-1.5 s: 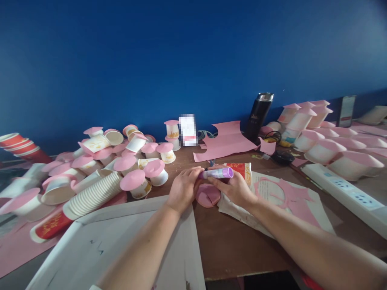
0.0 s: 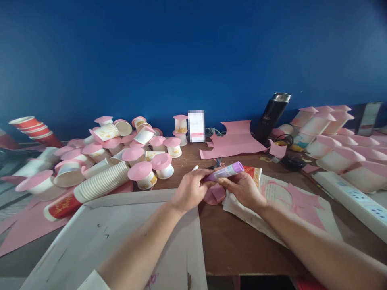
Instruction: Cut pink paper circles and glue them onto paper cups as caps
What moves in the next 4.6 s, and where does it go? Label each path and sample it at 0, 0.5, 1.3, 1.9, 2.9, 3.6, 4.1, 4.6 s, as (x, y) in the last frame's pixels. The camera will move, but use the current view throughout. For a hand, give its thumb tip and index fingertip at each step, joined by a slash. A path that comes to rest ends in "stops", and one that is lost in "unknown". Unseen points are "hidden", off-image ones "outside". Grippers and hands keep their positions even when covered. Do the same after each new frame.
purple glue stick: (229, 171) (200, 163) (205, 165) stops
purple glue stick cap: (209, 178) (190, 170) (195, 173) stops
pink paper circle: (214, 193) (214, 193) (212, 192) (215, 192) (214, 168) (212, 170) stops
left hand: (213, 182)/(217, 174) (192, 171)/(191, 170) (211, 199)/(203, 193) (201, 192)/(204, 193) (201, 164)/(201, 163) (207, 171)/(204, 176) stops
right hand: (217, 178)/(212, 174) (216, 180)/(212, 177) (216, 183)/(218, 174) (217, 181)/(218, 176) (222, 170)/(227, 177) (218, 174)/(221, 182) (216, 175)/(217, 183) (216, 174)/(215, 181)

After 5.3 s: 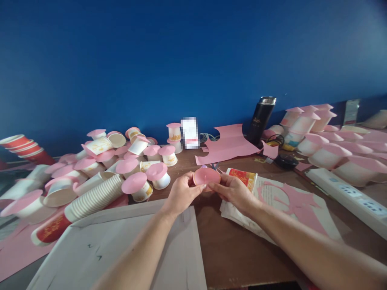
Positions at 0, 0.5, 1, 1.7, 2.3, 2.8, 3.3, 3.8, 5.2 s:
pink paper circle: (207, 177) (206, 178) (207, 183) (211, 179) (214, 183) (210, 186) (204, 180) (208, 178) (203, 179)
left hand: (207, 183)/(206, 179) (208, 184)/(206, 178) (209, 191)/(208, 184) (210, 189)/(209, 193) (208, 187)/(209, 190) (197, 180)/(202, 177) (189, 176)/(194, 173) (199, 176)/(196, 181) (197, 177)/(192, 182)
right hand: (210, 183)/(210, 187) (209, 184)/(211, 187) (209, 183)/(209, 183) (211, 182)/(211, 182) (211, 184)/(210, 183) (218, 186)/(212, 171) (214, 178)/(215, 188) (213, 181)/(217, 187) (213, 181)/(218, 188)

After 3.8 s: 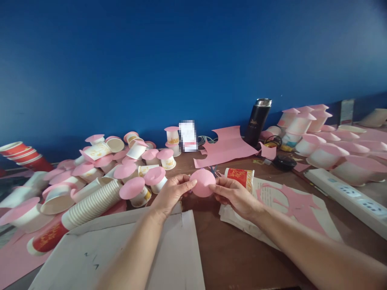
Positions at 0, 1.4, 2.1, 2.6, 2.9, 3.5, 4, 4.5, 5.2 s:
purple glue stick: (197, 175) (197, 175) (197, 175) (197, 175) (197, 175) (197, 175) (207, 161) (234, 185) (234, 181)
purple glue stick cap: (189, 188) (189, 188) (189, 188) (189, 188) (189, 188) (189, 188) (189, 175) (205, 187) (209, 192)
pink paper circle: (203, 183) (199, 184) (190, 174) (187, 173) stops
red paper cup: (240, 179) (240, 179) (236, 179) (219, 176) (206, 199) stops
left hand: (196, 180)/(194, 185) (194, 181)/(189, 186) (188, 174)/(186, 179) (187, 173)/(185, 177) (190, 177)/(186, 175) (191, 188)/(190, 190) (193, 179)/(190, 171) (208, 195)/(207, 181) (213, 199)/(206, 191)
right hand: (210, 185)/(214, 191) (210, 185)/(216, 191) (227, 179)/(229, 161) (214, 183)/(217, 165) (204, 209)/(205, 187) (202, 213)/(202, 186) (219, 183)/(215, 169) (218, 194)/(211, 179) (220, 188)/(213, 184)

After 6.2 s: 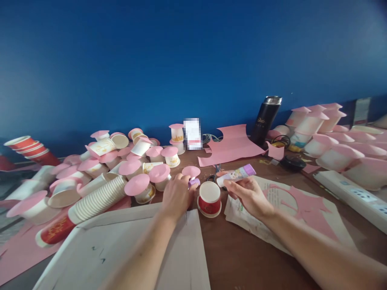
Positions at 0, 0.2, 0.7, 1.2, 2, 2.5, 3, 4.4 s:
purple glue stick cap: (194, 183) (199, 190) stops
left hand: (195, 182)/(191, 182) (197, 176)/(197, 169) (220, 206)/(214, 185) (220, 206)/(214, 185) (220, 205)/(213, 185) (221, 206)/(213, 186) (221, 208)/(213, 182) (221, 214)/(210, 178)
right hand: (226, 180)/(220, 176) (227, 180)/(223, 173) (228, 183)/(227, 182) (222, 188)/(223, 189) (222, 193)/(223, 193) (222, 185)/(220, 186) (221, 181)/(219, 178) (224, 178)/(221, 178)

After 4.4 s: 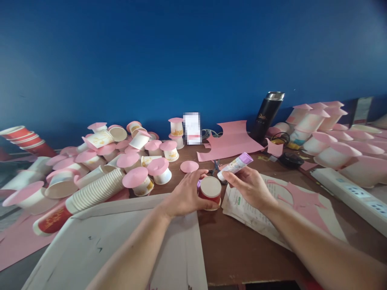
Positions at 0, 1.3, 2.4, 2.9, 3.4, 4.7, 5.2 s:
purple glue stick: (235, 166) (231, 169) (234, 172) (237, 168) (231, 173) (235, 167) (232, 169)
left hand: (218, 207)/(209, 172) (216, 201)/(212, 173) (217, 208)/(207, 163) (218, 211)/(209, 164) (217, 203)/(211, 171) (219, 211)/(208, 164) (215, 201)/(212, 166)
right hand: (223, 172)/(220, 172) (222, 175)/(220, 179) (222, 180)/(218, 178) (225, 175)/(222, 174) (219, 181)/(218, 184) (224, 170)/(224, 174) (222, 175)/(219, 178)

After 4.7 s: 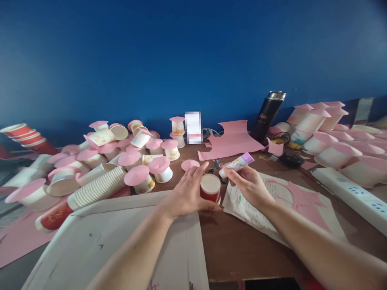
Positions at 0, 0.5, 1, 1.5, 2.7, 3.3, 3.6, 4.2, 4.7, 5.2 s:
purple glue stick: (236, 165) (233, 167) (237, 165) (251, 160) (237, 163) (230, 162) (237, 159) (231, 164) (234, 161) (229, 162)
left hand: (220, 209)/(209, 163) (216, 200)/(213, 165) (220, 208)/(208, 160) (218, 201)/(205, 158) (214, 199)/(207, 159) (214, 199)/(208, 160) (218, 207)/(206, 158) (216, 200)/(208, 159) (216, 202)/(207, 159) (222, 205)/(211, 172)
right hand: (225, 168)/(225, 173) (223, 174)/(220, 177) (227, 168)/(221, 170) (236, 161)/(240, 179) (225, 166)/(222, 169) (219, 167)/(222, 172) (224, 164)/(226, 169) (220, 170)/(219, 172) (223, 165)/(225, 170) (231, 154)/(230, 163)

